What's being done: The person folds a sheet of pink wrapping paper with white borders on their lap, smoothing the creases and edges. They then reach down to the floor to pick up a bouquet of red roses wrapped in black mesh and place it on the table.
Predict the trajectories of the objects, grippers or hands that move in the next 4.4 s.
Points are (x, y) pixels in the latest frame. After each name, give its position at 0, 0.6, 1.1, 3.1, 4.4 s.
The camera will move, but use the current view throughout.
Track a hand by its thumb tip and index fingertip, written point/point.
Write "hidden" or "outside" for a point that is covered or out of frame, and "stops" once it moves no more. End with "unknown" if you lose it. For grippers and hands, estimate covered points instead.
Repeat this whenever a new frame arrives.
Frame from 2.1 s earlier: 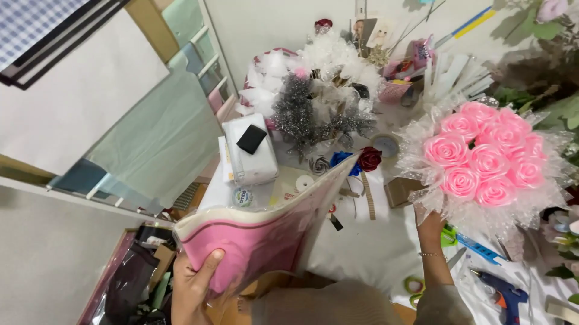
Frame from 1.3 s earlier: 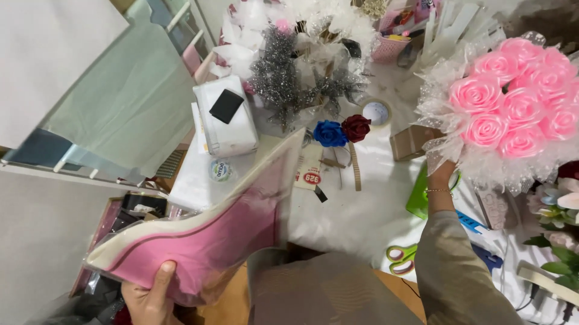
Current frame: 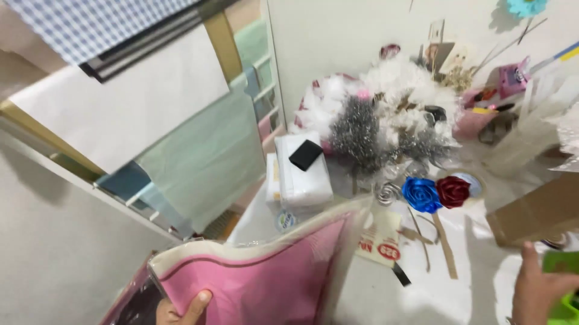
pack of pink wrapping paper with white borders: (267, 280) outside outside outside outside
left hand: (207, 295)/(195, 317) outside outside outside outside
right hand: (529, 244)/outside outside outside unknown

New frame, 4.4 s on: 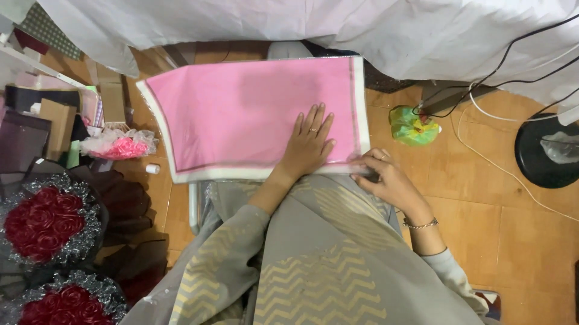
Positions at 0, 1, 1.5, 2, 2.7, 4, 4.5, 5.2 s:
left hand: (334, 142)/(333, 115) (333, 142)/(333, 115) (335, 141)/(334, 114) (335, 141)/(335, 115) (334, 141)/(337, 115) (342, 146)/(347, 127) (346, 147)/(352, 131) (354, 135)/(353, 114)
right hand: (355, 180)/(353, 167) (357, 178)/(356, 172) (356, 158)/(356, 157) (396, 134)/(395, 140) (387, 123)/(391, 130) (352, 135)/(358, 126) (390, 118)/(388, 123) (356, 122)/(357, 113)

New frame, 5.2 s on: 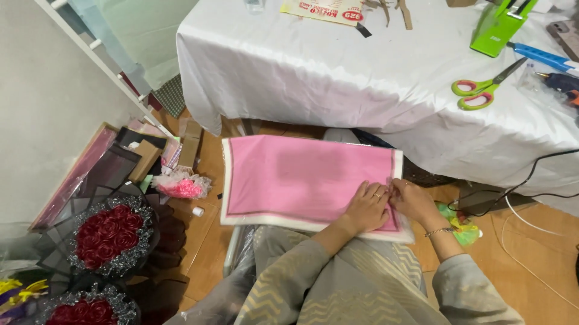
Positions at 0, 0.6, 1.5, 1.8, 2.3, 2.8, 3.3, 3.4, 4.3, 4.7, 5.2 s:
pack of pink wrapping paper with white borders: (313, 183) (313, 184) (311, 182) (311, 181) (310, 182) (310, 180) (310, 179) (310, 179) (318, 166) (243, 203) (249, 246)
left hand: (388, 210)/(389, 192) (388, 210)/(389, 193) (389, 212)/(390, 194) (387, 214)/(390, 196) (388, 214)/(392, 196) (400, 232)/(390, 196) (398, 238)/(397, 233) (403, 240)/(399, 238) (319, 167)/(330, 153) (237, 210)/(185, 157) (256, 225)/(266, 218)
right hand: (391, 199)/(392, 191) (406, 181)/(405, 177) (413, 172)/(414, 172) (416, 169)/(409, 161) (407, 158)/(409, 158) (437, 169)/(434, 166) (362, 194)/(367, 178) (369, 189)/(375, 175) (359, 137)/(356, 134) (300, 184)/(286, 185) (319, 190)/(307, 175)

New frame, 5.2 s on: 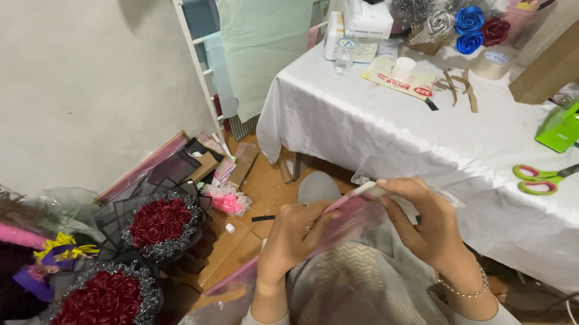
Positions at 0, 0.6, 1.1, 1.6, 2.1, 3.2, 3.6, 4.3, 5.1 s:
pack of pink wrapping paper with white borders: (321, 230) (338, 231) (346, 232) (341, 224) (340, 237) stops
left hand: (334, 213)/(339, 212) (342, 227)/(354, 220) (348, 229)/(357, 224) (313, 219)/(323, 211) (330, 231)/(338, 227) (336, 235)/(347, 230) (333, 232)/(344, 224) (333, 234)/(344, 227) (329, 230)/(344, 222)
right hand: (386, 201)/(383, 184) (403, 224)/(400, 219) (419, 228)/(402, 228) (414, 219)/(400, 228) (404, 233)/(392, 249) (383, 238)/(380, 230) (383, 226)/(375, 218) (384, 239)/(382, 215) (385, 229)/(376, 219)

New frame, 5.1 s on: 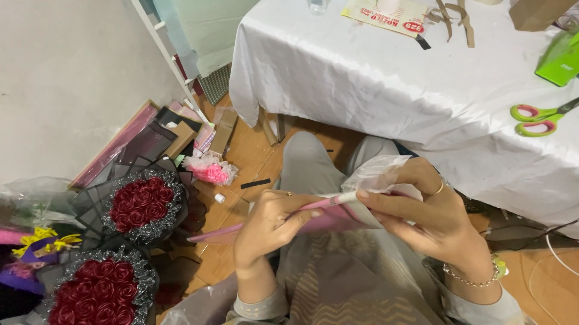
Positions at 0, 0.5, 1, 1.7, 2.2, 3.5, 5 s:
left hand: (312, 209)/(328, 199) (318, 212)/(331, 201) (319, 215)/(333, 201) (311, 209)/(324, 198) (303, 208)/(312, 196) (309, 207)/(317, 196) (309, 207)/(318, 197)
right hand: (374, 205)/(364, 196) (373, 204)/(366, 199) (372, 203)/(368, 194) (377, 200)/(371, 193) (383, 202)/(375, 196) (379, 199)/(376, 200) (384, 197)/(371, 190)

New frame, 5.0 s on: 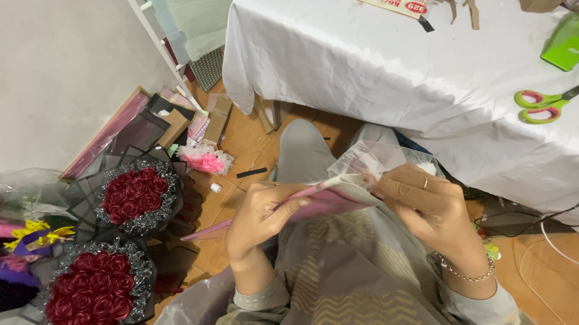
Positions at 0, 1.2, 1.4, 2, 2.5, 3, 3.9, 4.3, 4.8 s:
pack of pink wrapping paper with white borders: (321, 200) (316, 199) (315, 200) (305, 195) (311, 197) (319, 206) (302, 194) (305, 201) (306, 202)
left hand: (304, 199)/(314, 188) (301, 197)/(311, 186) (301, 198)/(311, 188) (269, 197)/(273, 184) (259, 203)/(265, 193) (265, 202)/(271, 203) (238, 183)/(239, 198) (244, 193)/(232, 205) (279, 204)/(288, 195)
right hand: (383, 188)/(370, 182) (379, 189)/(364, 187) (381, 186)/(365, 183) (392, 186)/(372, 177) (395, 194)/(381, 195) (399, 186)/(383, 192) (383, 200)/(354, 193) (374, 201)/(338, 203) (339, 205)/(340, 182)

